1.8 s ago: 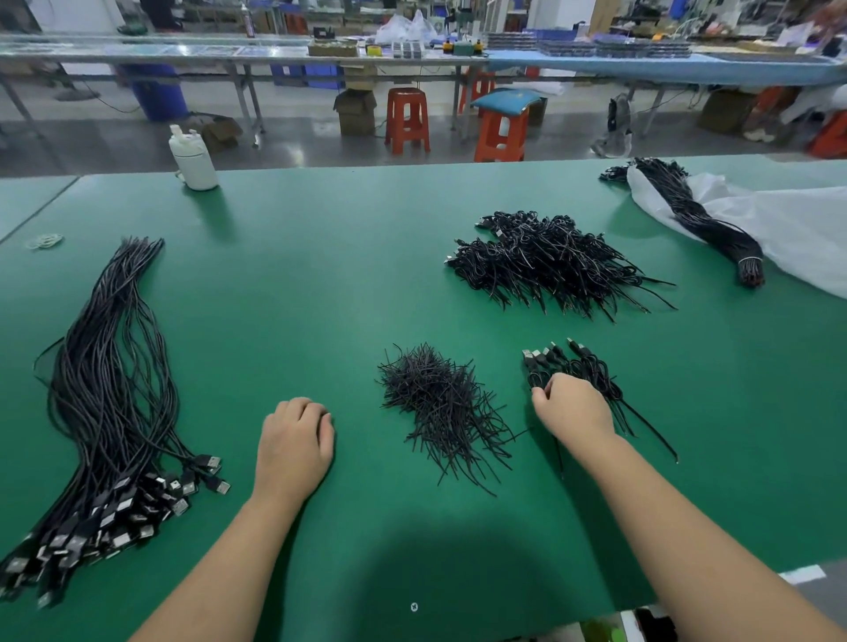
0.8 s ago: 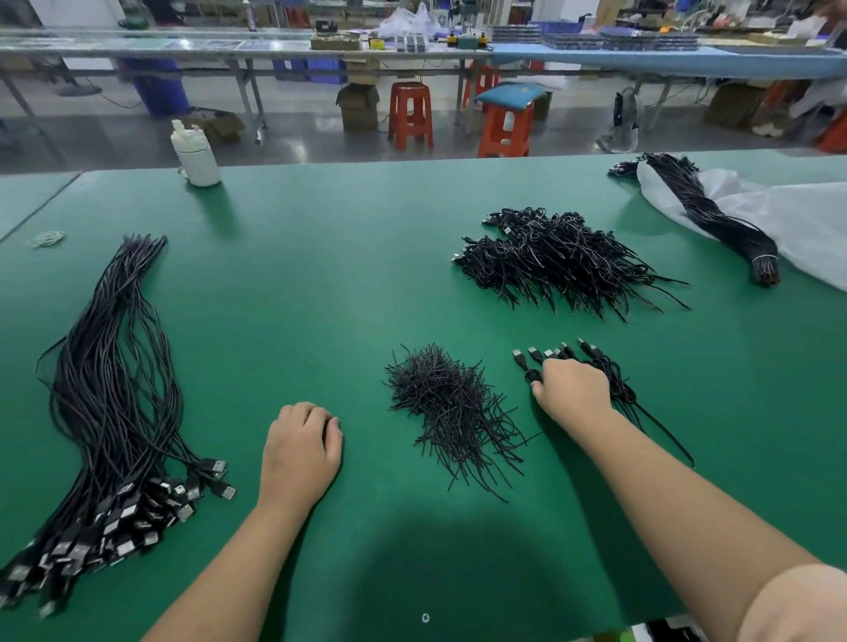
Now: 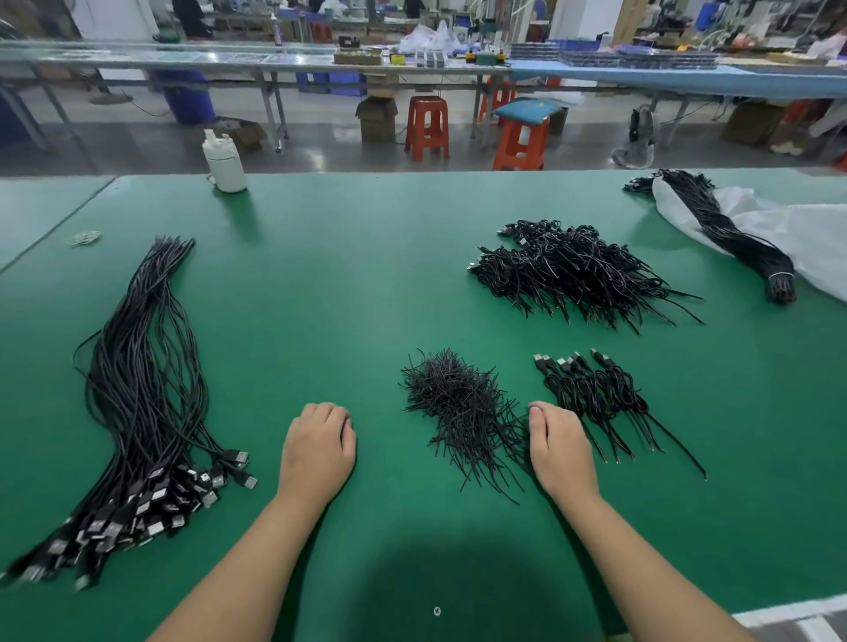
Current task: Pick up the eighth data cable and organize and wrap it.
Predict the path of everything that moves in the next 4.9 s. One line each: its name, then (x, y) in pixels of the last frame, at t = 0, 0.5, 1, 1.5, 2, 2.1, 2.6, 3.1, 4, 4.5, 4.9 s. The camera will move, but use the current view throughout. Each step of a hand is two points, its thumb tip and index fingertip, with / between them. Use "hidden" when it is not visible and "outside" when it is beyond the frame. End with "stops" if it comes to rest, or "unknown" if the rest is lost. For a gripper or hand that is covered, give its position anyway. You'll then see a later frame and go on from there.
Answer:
black USB data cable: hidden (233, 463) (228, 392) (319, 414) (394, 491) (394, 495) (400, 420) (400, 420) (383, 427) (342, 401) (384, 386)
left hand: (343, 426)/(344, 432) (203, 437)/(222, 440) (295, 414)/(305, 412) (446, 401)/(438, 398) (413, 366)/(453, 371) (414, 372)/(453, 375) (363, 339)/(406, 341) (386, 435)/(394, 474) (379, 437)/(382, 467) (353, 360)/(388, 374) (376, 387)/(391, 414)
right hand: (537, 411)/(527, 415) (543, 411)/(529, 421) (543, 411)/(529, 420) (469, 409)/(442, 392) (428, 389)/(419, 417) (426, 393)/(416, 422) (404, 421)/(406, 456) (413, 401)/(421, 433) (395, 411)/(407, 440) (395, 417)/(412, 451) (398, 392)/(400, 421)

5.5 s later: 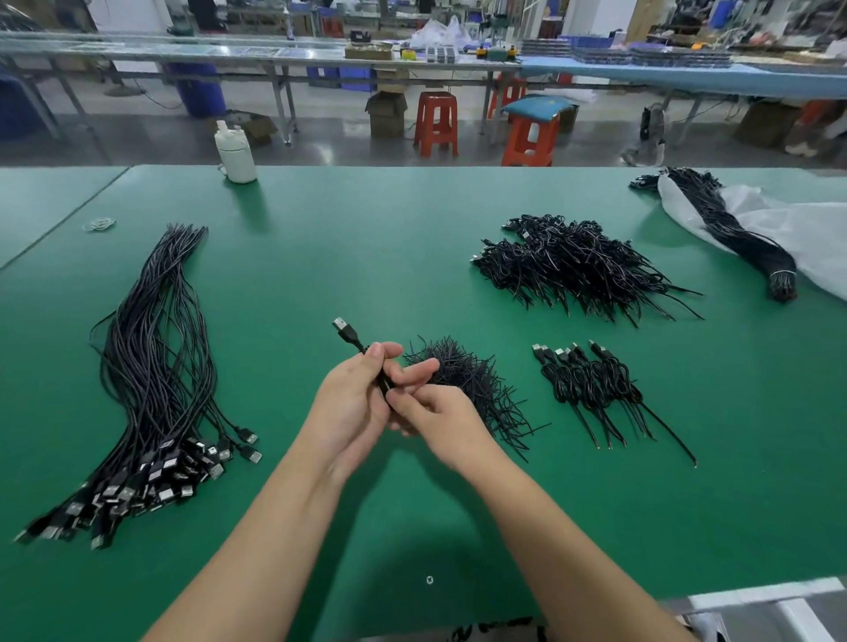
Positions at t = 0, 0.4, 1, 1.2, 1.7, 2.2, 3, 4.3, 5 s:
black USB data cable: (383, 379) (398, 395) (405, 392) (401, 393) (427, 390) (495, 388) (472, 396) (438, 394) (419, 417)
black twist tie: hidden hidden hidden hidden hidden hidden (431, 435) hidden (426, 410)
left hand: (381, 345)/(398, 353) (412, 364)/(439, 381) (407, 370)/(405, 383) (414, 388)/(404, 406) (433, 395)/(432, 396) (451, 432)/(438, 429) (420, 440)/(401, 434) (422, 418)/(424, 422) (415, 402)/(420, 413)
right hand: (387, 396)/(386, 416) (385, 426)/(402, 372) (407, 407)/(419, 414) (410, 413)/(413, 415) (433, 411)/(433, 431) (489, 396)/(492, 428) (474, 407)/(481, 437) (438, 406)/(445, 427) (416, 421)/(432, 436)

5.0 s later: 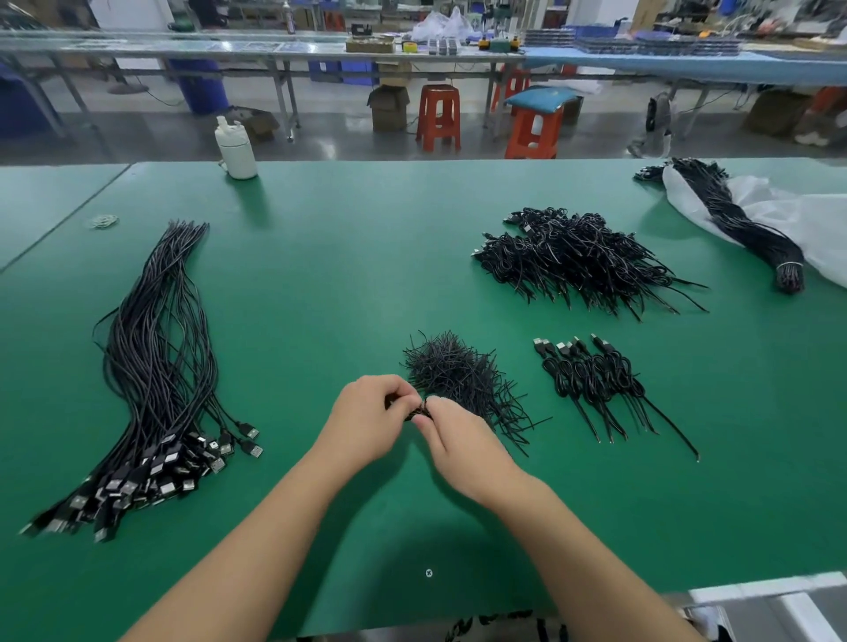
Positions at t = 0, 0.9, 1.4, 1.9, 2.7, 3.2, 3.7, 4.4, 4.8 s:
black USB data cable: (417, 412) (413, 436) (406, 415) (415, 408) (415, 394) (424, 404) (412, 393) (429, 399) (440, 401)
black twist tie: (423, 405) (414, 421) (410, 408) (405, 392) (401, 386) (416, 391) (404, 384) (424, 385) (435, 389)
left hand: (413, 396)/(417, 407) (407, 425)/(412, 433) (393, 405)/(391, 416) (410, 400)/(408, 407) (393, 385)/(390, 392) (406, 391)/(405, 398) (396, 386)/(393, 394) (390, 399)/(409, 396) (418, 391)/(424, 385)
right hand: (414, 416)/(430, 430) (408, 436)/(421, 435) (437, 407)/(425, 390) (428, 399)/(420, 387) (415, 402)/(398, 381) (419, 383)/(422, 380) (418, 410)/(408, 377) (422, 378)/(412, 400) (434, 388)/(423, 398)

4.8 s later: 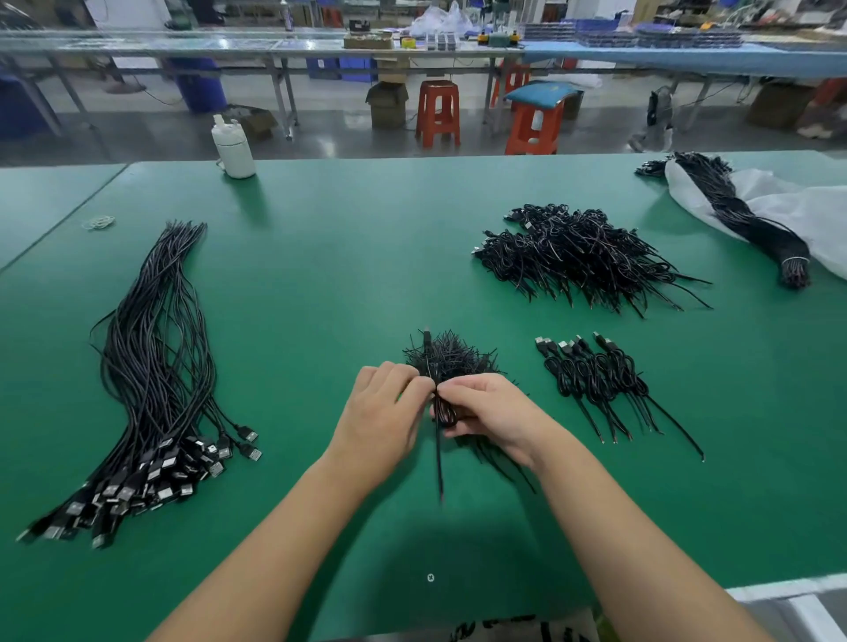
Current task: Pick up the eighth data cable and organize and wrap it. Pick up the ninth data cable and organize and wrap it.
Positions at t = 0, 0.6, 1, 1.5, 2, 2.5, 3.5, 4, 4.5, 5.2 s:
black USB data cable: (441, 404) (569, 347) (554, 340) (560, 363) stops
black USB data cable: hidden hidden hidden hidden (244, 436) (249, 428) (373, 450) (379, 461) (385, 388) (340, 375)
left hand: (419, 393)/(424, 387) (353, 419)/(355, 412) (353, 418)/(357, 411) (339, 412)/(356, 407) (231, 416)/(244, 416) (238, 426)/(247, 415) (376, 324)/(395, 323) (384, 337)/(416, 358) (393, 404)/(403, 444) (316, 319)/(347, 319)
right hand: (434, 389)/(424, 400) (564, 353)/(582, 374) (544, 341)/(566, 348) (522, 374)/(503, 376) (514, 365)/(507, 384) (523, 358)/(517, 377) (385, 366)/(376, 387) (378, 390)/(368, 414) (397, 366)/(402, 392) (375, 406)/(383, 434)

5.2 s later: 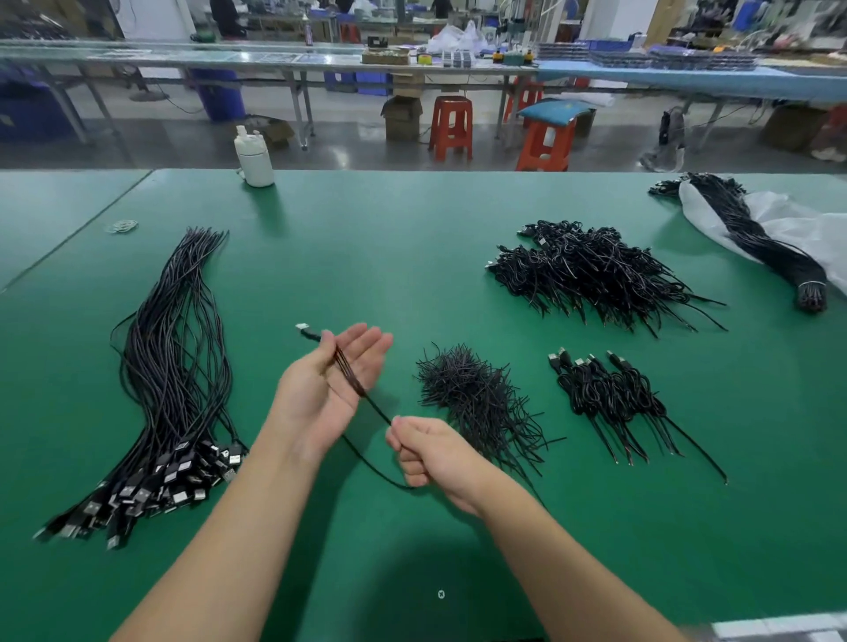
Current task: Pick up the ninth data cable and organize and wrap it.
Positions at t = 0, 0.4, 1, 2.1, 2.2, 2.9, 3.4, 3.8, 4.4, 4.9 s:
black USB data cable: (357, 385) (390, 395) (374, 405) (406, 405) (406, 411) (421, 422) (412, 400) (422, 407) (509, 380) (520, 388)
left hand: (336, 329)/(366, 331) (381, 402)/(394, 429) (395, 398)/(402, 430) (425, 372)/(446, 400) (427, 381)/(448, 407) (418, 391)/(431, 423) (430, 395)/(417, 402) (424, 394)/(421, 401) (480, 445)/(467, 437) (496, 445)/(486, 448)
right hand: (391, 417)/(398, 446) (403, 381)/(409, 410) (418, 366)/(418, 394) (390, 435)/(399, 387) (388, 438)/(392, 395) (406, 433)/(418, 427) (422, 420)/(421, 426) (414, 420)/(402, 393) (513, 388)/(508, 409) (523, 398)/(519, 421)

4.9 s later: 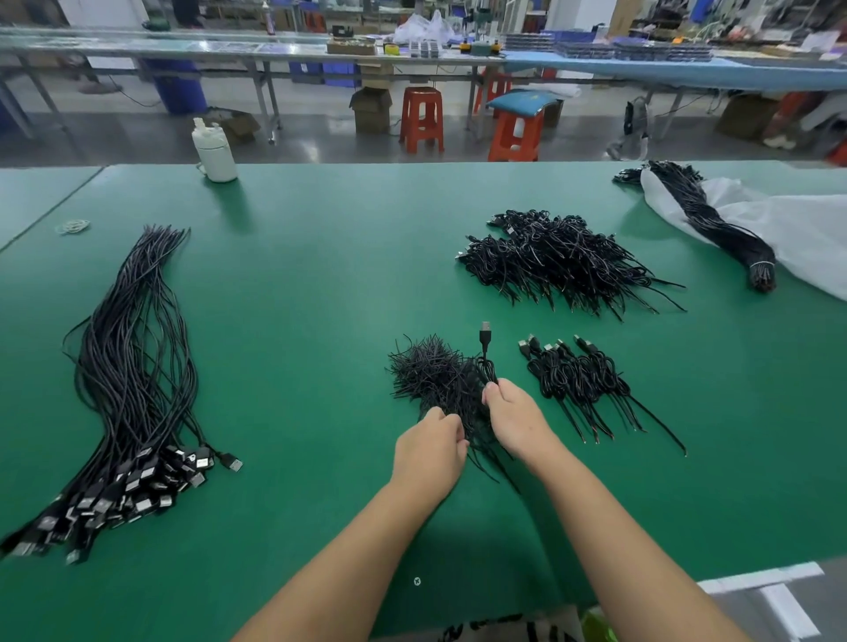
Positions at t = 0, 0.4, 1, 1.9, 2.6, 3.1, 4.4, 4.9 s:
black USB data cable: (488, 375) (484, 373) (448, 383) (419, 415) (399, 431) (397, 436) (402, 416) (415, 404)
black twist tie: hidden hidden (391, 397) hidden (409, 416) hidden (399, 404) (408, 392)
left hand: (468, 433)/(459, 436) (448, 429)/(444, 436) (380, 399)/(384, 406) (403, 408)/(411, 410) (404, 416)/(401, 418) (413, 408)/(397, 436) (401, 408)/(396, 412) (402, 390)/(398, 393)
right hand: (492, 384)/(488, 408) (490, 382)/(484, 404) (451, 389)/(447, 412) (417, 411)/(411, 427) (406, 427)/(415, 429) (401, 436)/(421, 441) (425, 420)/(408, 393) (410, 388)/(416, 368)

